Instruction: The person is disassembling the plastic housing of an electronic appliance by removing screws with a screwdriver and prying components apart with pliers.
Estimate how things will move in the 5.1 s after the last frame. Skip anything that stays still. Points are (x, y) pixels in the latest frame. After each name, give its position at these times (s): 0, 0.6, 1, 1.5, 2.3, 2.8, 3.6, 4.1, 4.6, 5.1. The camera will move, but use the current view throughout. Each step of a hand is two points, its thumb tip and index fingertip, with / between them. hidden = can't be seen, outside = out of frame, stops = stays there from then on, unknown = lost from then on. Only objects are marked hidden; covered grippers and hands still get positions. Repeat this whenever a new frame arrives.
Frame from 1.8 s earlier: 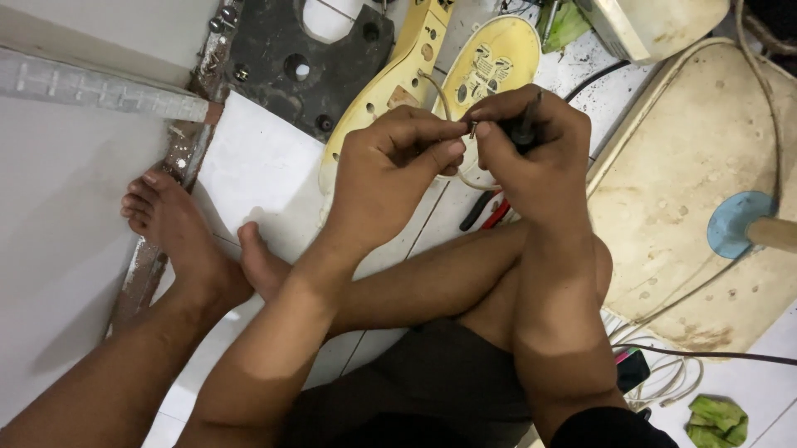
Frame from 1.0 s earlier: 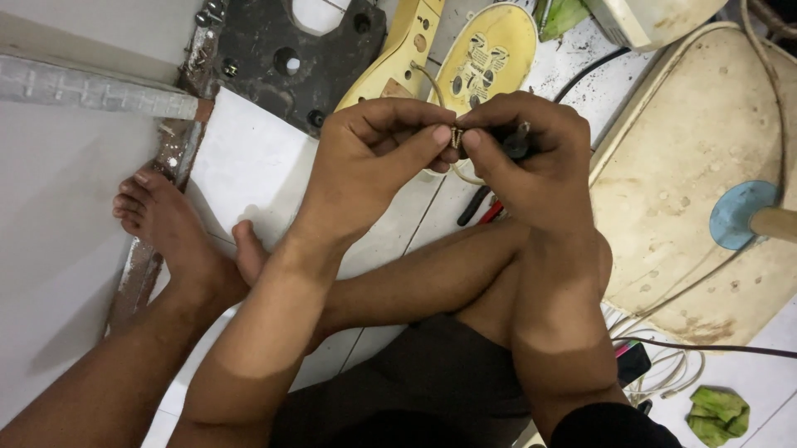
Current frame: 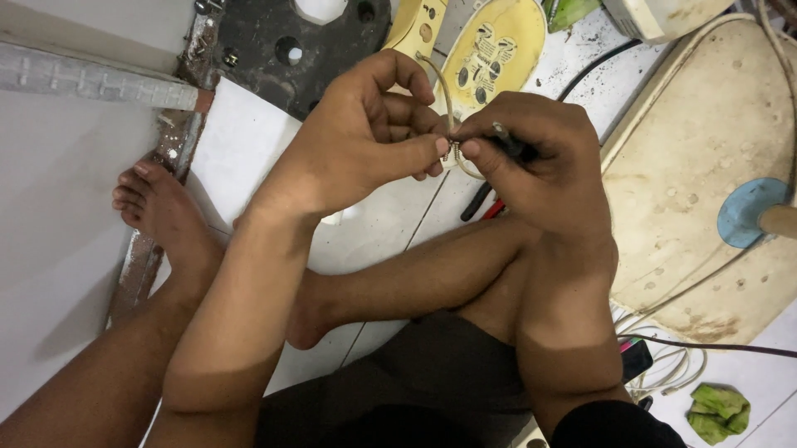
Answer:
black-handled screwdriver: (512, 144) (513, 144) (513, 145) (515, 145) (513, 147) (514, 147) (541, 104) (546, 108) (542, 106) (539, 108)
small metal screw: (456, 149) (455, 149) (455, 147) (457, 149) (455, 152) (456, 152) (488, 104) (510, 110) (507, 107) (501, 112)
small metal screw: (448, 149) (447, 149) (447, 149) (449, 150) (448, 153) (448, 154) (446, 167) (445, 174) (457, 120) (470, 121)
left hand: (438, 148)/(427, 104) (439, 144)/(427, 100) (440, 146)/(429, 100) (441, 145)/(430, 98) (439, 148)/(427, 101) (439, 148)/(429, 98) (432, 186)/(429, 156) (434, 174)/(449, 157) (441, 137)/(456, 113) (455, 136)/(469, 112)
right hand: (461, 151)/(460, 136) (459, 152)/(460, 135) (458, 151)/(461, 135) (459, 151)/(461, 137) (460, 154)/(461, 137) (460, 154)/(460, 139) (498, 114)/(498, 104) (528, 110)/(516, 108) (531, 106)/(513, 106) (524, 114)/(509, 108)

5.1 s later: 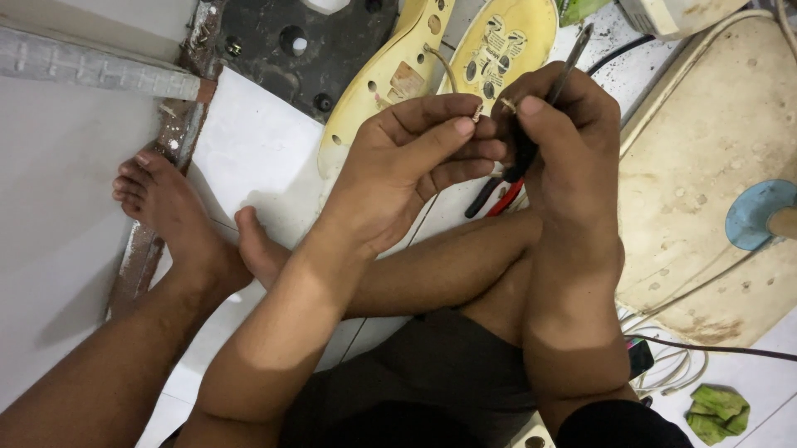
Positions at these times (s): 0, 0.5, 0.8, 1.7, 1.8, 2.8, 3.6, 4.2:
black-handled screwdriver: (548, 102) (547, 103) (546, 101) (566, 83) (567, 81) (569, 73) (462, 81) (458, 81)
small metal screw: (508, 106) (505, 108) (506, 101) (523, 73) (525, 72) (520, 63) hidden hidden
small metal screw: (477, 113) (472, 111) (465, 114) (413, 202) (409, 210) stops
left hand: (461, 129)/(476, 105) (454, 124)/(475, 102) (448, 130)/(465, 112) (409, 213)/(407, 201) (376, 174)/(342, 135) (374, 171)/(333, 123) (367, 177)/(330, 122) (367, 178)/(327, 120)
right hand: (532, 107)/(517, 102) (527, 109)/(511, 103) (526, 102)/(512, 100) (539, 81)/(533, 76) (541, 79)/(535, 74) (539, 72)/(532, 68) (444, 93)/(450, 92) (436, 92)/(447, 90)

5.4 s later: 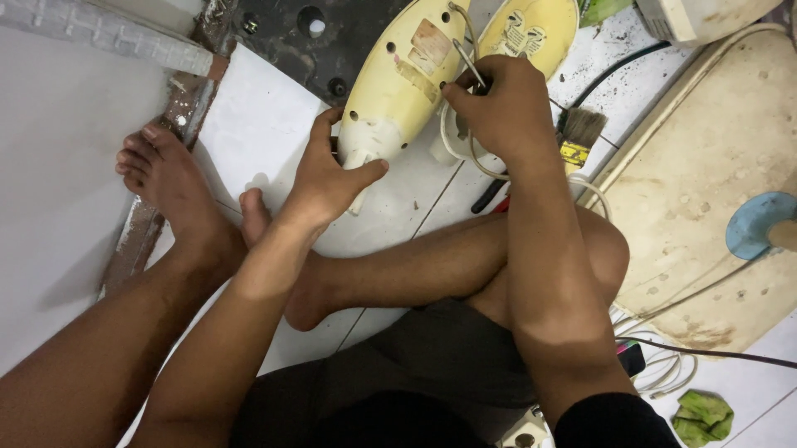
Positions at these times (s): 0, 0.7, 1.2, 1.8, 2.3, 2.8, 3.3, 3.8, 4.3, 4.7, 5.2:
black-handled screwdriver: (479, 82) (465, 125) (464, 125) (464, 123) (447, 112) (466, 115) (468, 90) (467, 93) (490, 91) stops
left hand: (378, 171)/(340, 111) (368, 159)/(331, 113) stops
right hand: (453, 94)/(465, 92) (467, 141)/(459, 120) (464, 138)/(458, 119) (466, 135)/(457, 116) (463, 136)/(456, 118) (473, 131)/(468, 103) (477, 103)/(482, 67) (462, 100)/(485, 63) (464, 78)/(508, 71) (469, 76)/(500, 104) (470, 84)/(498, 109)

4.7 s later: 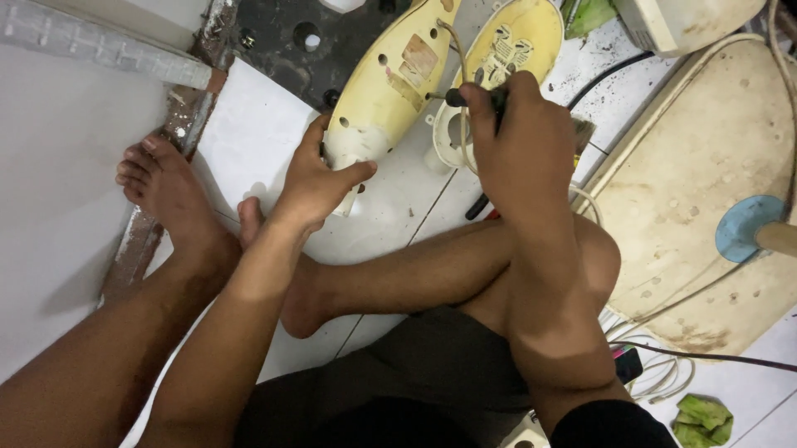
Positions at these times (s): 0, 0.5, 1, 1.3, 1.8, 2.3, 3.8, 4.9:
black-handled screwdriver: (488, 100) (485, 102) (487, 101) (493, 98) (471, 104) (490, 102) stops
right hand: (465, 86)/(496, 113) (467, 94)/(495, 118) (474, 107)/(480, 88) (466, 91)/(499, 112) (469, 92)/(470, 95) (468, 94)/(495, 123) (461, 82)/(494, 134) (460, 91)/(502, 89)

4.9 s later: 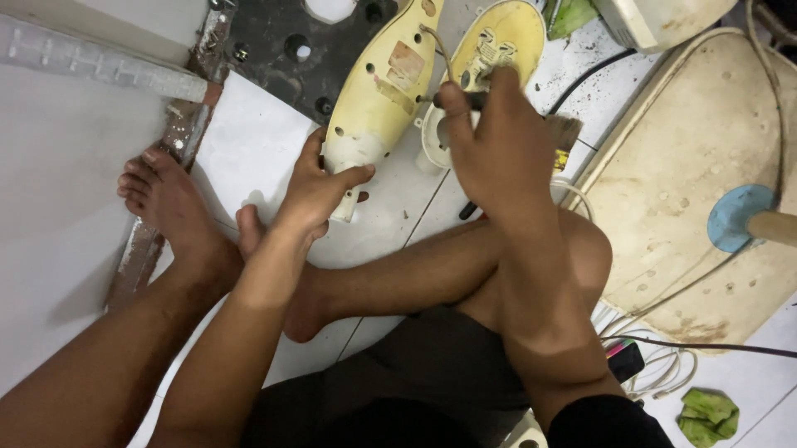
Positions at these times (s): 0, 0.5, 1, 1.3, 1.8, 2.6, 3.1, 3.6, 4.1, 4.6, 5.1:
yellow plastic fan housing: (380, 92) (378, 92) (379, 91) (381, 91) (376, 85) (420, 69) (456, 40) (606, 197) (574, 179) (499, 184) (473, 187)
black-handled screwdriver: (474, 101) (464, 105) (445, 133) (474, 98) (511, 79) (528, 54) (586, 68) (624, 272) (572, 209) (528, 223) (547, 226)
left hand: (364, 175)/(330, 130) (364, 176)/(331, 131) (366, 175)/(332, 131) (365, 175)/(330, 131) (365, 172)/(334, 130) (395, 175)/(359, 117) (439, 185)/(398, 113) (475, 277)/(458, 199) (534, 223)/(477, 139) (571, 169)/(497, 114) (508, 216)/(482, 148)
right hand: (443, 92)/(485, 88) (456, 81)/(490, 91) (436, 143)/(436, 114) (430, 90)/(464, 103) (531, 63)/(521, 78) (489, 66)/(492, 69) (515, 43)/(530, 76) (657, 245)/(641, 258) (630, 172)/(609, 184) (555, 182)/(555, 200) (521, 193)/(530, 213)

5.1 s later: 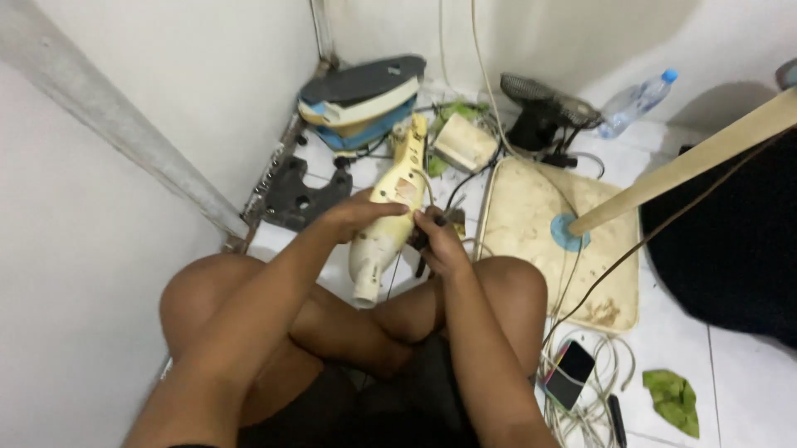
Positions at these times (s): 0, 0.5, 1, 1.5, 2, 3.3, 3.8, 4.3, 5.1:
yellow plastic fan housing: (391, 214) (376, 189) (374, 190) (369, 195) (376, 198) (372, 197) stops
black-handled screwdriver: (436, 224) (441, 216) (413, 218) (409, 223) (410, 230) (413, 224) (411, 227) stops
left hand: (406, 209)/(390, 201) (382, 198)/(376, 183) (386, 204)/(369, 188) (383, 209)/(369, 195) (386, 218)/(369, 196) (383, 217)/(363, 201) (383, 218)/(362, 197) (375, 221)/(359, 194) (377, 219)/(361, 193)
right hand: (415, 211)/(425, 220) (437, 226)/(436, 211) (410, 223)/(408, 211) (408, 227)/(402, 216) (411, 229)/(404, 225) (411, 233)/(413, 222) (412, 230)/(415, 228) (409, 230)/(407, 234) (405, 227)/(416, 224)

